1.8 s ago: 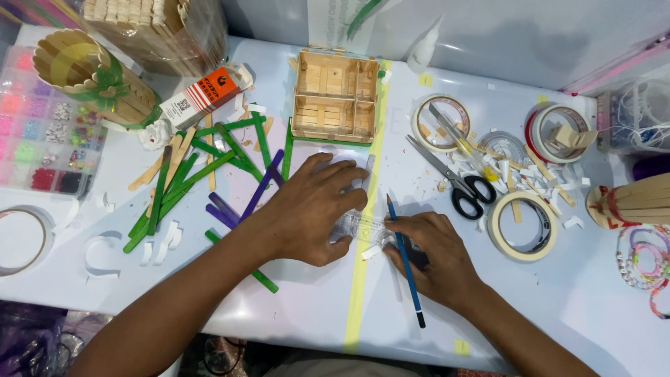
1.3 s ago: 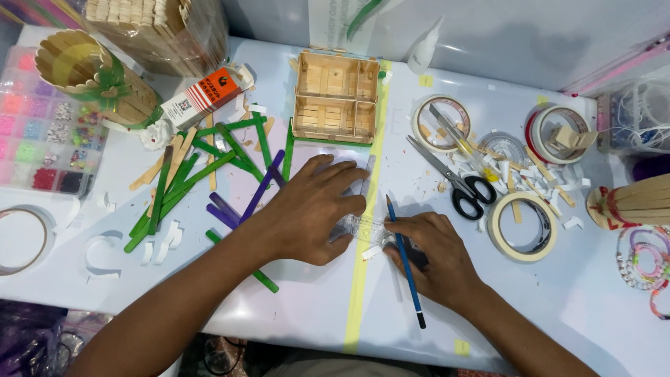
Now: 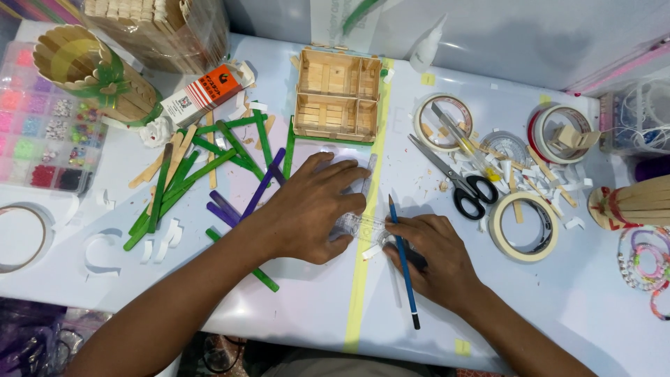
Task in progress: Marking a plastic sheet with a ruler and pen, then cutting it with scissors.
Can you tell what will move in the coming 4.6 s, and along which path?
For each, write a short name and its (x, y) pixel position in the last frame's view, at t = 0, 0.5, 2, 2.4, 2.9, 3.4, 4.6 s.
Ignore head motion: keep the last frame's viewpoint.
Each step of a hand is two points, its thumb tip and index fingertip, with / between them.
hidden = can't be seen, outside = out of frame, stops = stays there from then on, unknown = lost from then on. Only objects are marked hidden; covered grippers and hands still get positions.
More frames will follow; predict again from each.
blue pencil: (403, 261) (403, 261) (439, 233) (417, 240) (413, 229) (386, 200) (376, 210)
clear plastic ruler: (365, 229) (365, 230) (365, 234) (360, 233) (359, 234) (348, 227) (345, 225)
right hand: (390, 245)/(383, 228) (389, 245)/(384, 228) (395, 232)/(384, 223) (376, 234)/(366, 229) (374, 230)/(365, 225) (363, 219)/(357, 216) (360, 226)/(354, 222)

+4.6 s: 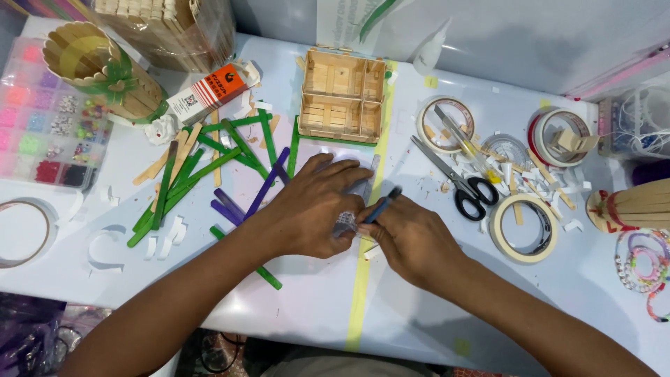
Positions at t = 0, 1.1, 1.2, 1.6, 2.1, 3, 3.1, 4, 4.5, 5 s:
blue pencil: (378, 209) (427, 194) stops
clear plastic ruler: (350, 223) (375, 228) (375, 228) (388, 224) (469, 228) stops
black-handled scissors: (455, 179) (455, 179) (455, 179) (455, 179) (465, 180) (480, 167) (479, 177) (407, 215) stops
pale grey-purple craft stick: (370, 185) (370, 185) (370, 185) (370, 185) (378, 185) (390, 184) (400, 184) (394, 188) (399, 191) (398, 194)
left hand: (348, 233)/(357, 218) (345, 204)/(351, 197) (346, 198)/(345, 196) (344, 169)/(348, 164) (379, 199)/(366, 167) (367, 186)/(371, 177) (375, 184)/(380, 174) (387, 200)/(387, 195) (377, 204)/(385, 194) (379, 205)/(386, 195)
right hand: (363, 225)/(358, 221) (415, 226)/(436, 212) (394, 253)/(409, 221) (411, 256)/(419, 252) (487, 212)/(487, 193) (489, 203)/(486, 167) (482, 216)/(480, 175) (405, 253)/(396, 224) (405, 253)/(395, 221) (399, 247)/(393, 226)

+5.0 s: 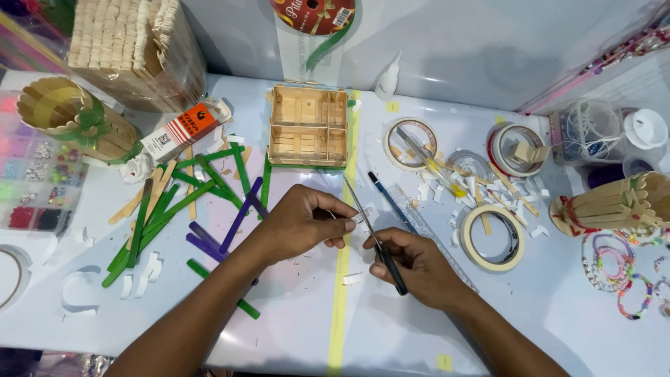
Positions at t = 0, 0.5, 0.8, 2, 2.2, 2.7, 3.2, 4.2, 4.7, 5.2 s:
black-handled scissors: (374, 235) (372, 234) (372, 236) (377, 256) (376, 257) (372, 248) (375, 250) (392, 229) (378, 241) (375, 238)
pale grey-purple craft stick: (354, 218) (353, 217) (352, 218) (328, 251) (327, 252) (323, 247) (327, 249) (339, 205) (349, 216) (351, 218)
left hand: (347, 228)/(354, 217) (346, 227)/(354, 218) (355, 227)/(358, 220) (365, 238)/(365, 242) (364, 237)/(365, 242) (361, 234)/(364, 236) (361, 238)/(366, 240) (358, 208)/(365, 195) (360, 219)/(367, 180) (363, 224)/(368, 182)
right hand: (372, 267)/(365, 246) (369, 268)/(364, 248) (369, 270)/(365, 252) (369, 283)/(372, 286) (364, 286)/(370, 281) (359, 274)/(362, 276) (363, 274)/(369, 280) (372, 258)/(373, 245) (362, 270)/(363, 257) (360, 271)/(362, 260)

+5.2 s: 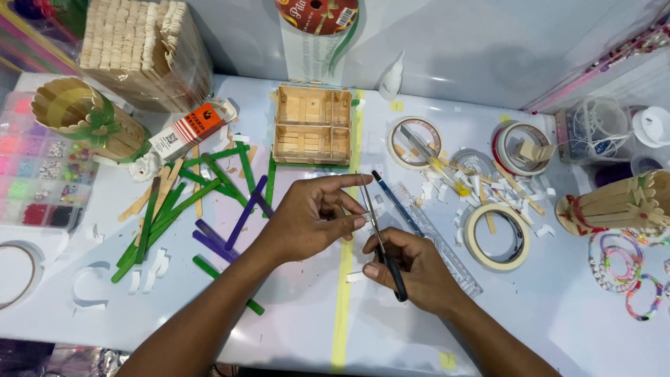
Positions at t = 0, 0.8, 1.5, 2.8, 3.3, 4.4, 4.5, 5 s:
black-handled scissors: (378, 236) (377, 240) (377, 242) (380, 233) (380, 238) (360, 231) (356, 231) (342, 221)
pale grey-purple craft stick: (354, 216) (354, 217) (356, 217) (311, 215) (254, 141) (322, 187) (322, 190) (318, 200)
wooden craft-stick organizer box: (312, 126) (312, 126) (312, 126) (312, 126) (313, 127) (334, 115) stops
left hand: (366, 222)/(372, 180) (365, 222)/(371, 185) (363, 223)/(368, 179) (315, 208)/(330, 137) (293, 169)/(258, 135) (318, 193)/(330, 199) (317, 196)/(328, 194) (320, 206)/(329, 202)
right hand: (363, 268)/(365, 257) (361, 263)/(368, 266) (362, 267)/(366, 271) (363, 255)/(364, 256) (364, 258)/(364, 257) (346, 259)/(346, 257) (342, 258)/(342, 257) (329, 249)/(331, 249)

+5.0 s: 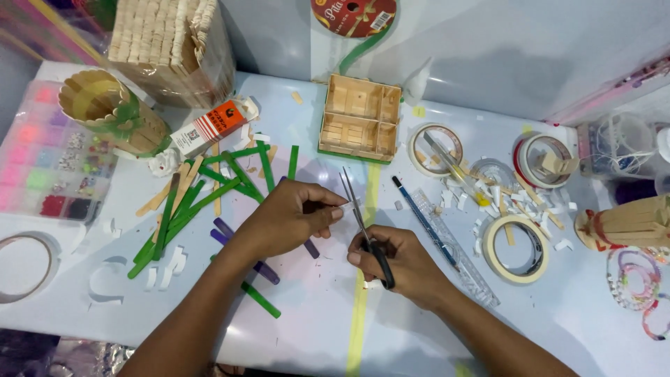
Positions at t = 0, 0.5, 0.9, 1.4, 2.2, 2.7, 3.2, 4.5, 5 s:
black-handled scissors: (363, 228) (360, 227) (361, 228) (359, 226) (357, 225) (363, 224) (380, 232) (375, 230) (372, 228)
pale grey-purple craft stick: (340, 206) (337, 207) (338, 208) (337, 207) (338, 207) (329, 194) (357, 204) stops
left hand: (343, 213)/(350, 208) (342, 214)/(346, 208) (343, 214)/(347, 209) (342, 213)/(347, 209) (341, 215)/(343, 212) (328, 197)/(336, 191) (362, 208)/(364, 206) stops
right hand: (349, 256)/(350, 256) (346, 254)/(349, 256) (344, 253)/(350, 257) (346, 247)/(359, 259) (349, 250)/(354, 256) (349, 250)/(349, 250) (360, 253)/(368, 262) (357, 256)/(380, 194) (362, 259)/(370, 210)

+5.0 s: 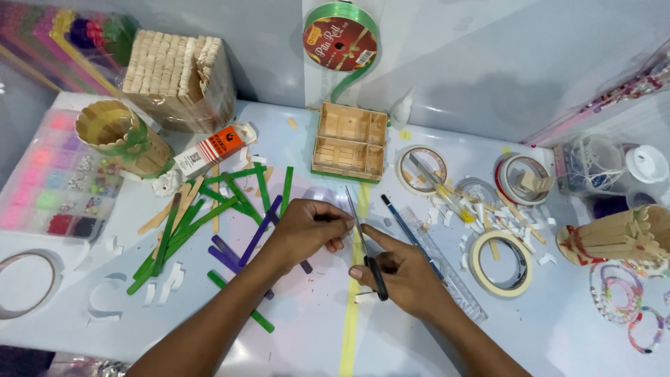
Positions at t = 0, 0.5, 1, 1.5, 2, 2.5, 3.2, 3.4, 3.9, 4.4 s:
black-handled scissors: (362, 242) (363, 240) (361, 240) (360, 240) (360, 244) (375, 236) (365, 237) stops
pale grey-purple craft stick: (349, 222) (348, 219) (347, 219) (347, 219) (348, 226) (326, 211) (342, 221) (345, 221) (346, 230) (347, 230)
left hand: (352, 224)/(354, 224) (353, 223)/(352, 222) (349, 224)/(350, 222) (349, 225)/(350, 224) (349, 230)/(351, 231) (341, 216)/(341, 215) (345, 215)/(347, 201) (346, 216)/(344, 197) (351, 221)/(348, 202) (353, 223)/(348, 201)
right hand: (352, 271)/(360, 225) (351, 266)/(364, 216) (353, 267)/(362, 212) (353, 266)/(364, 214) (351, 268)/(363, 221) (362, 259)/(375, 214) (353, 264)/(368, 210) stops

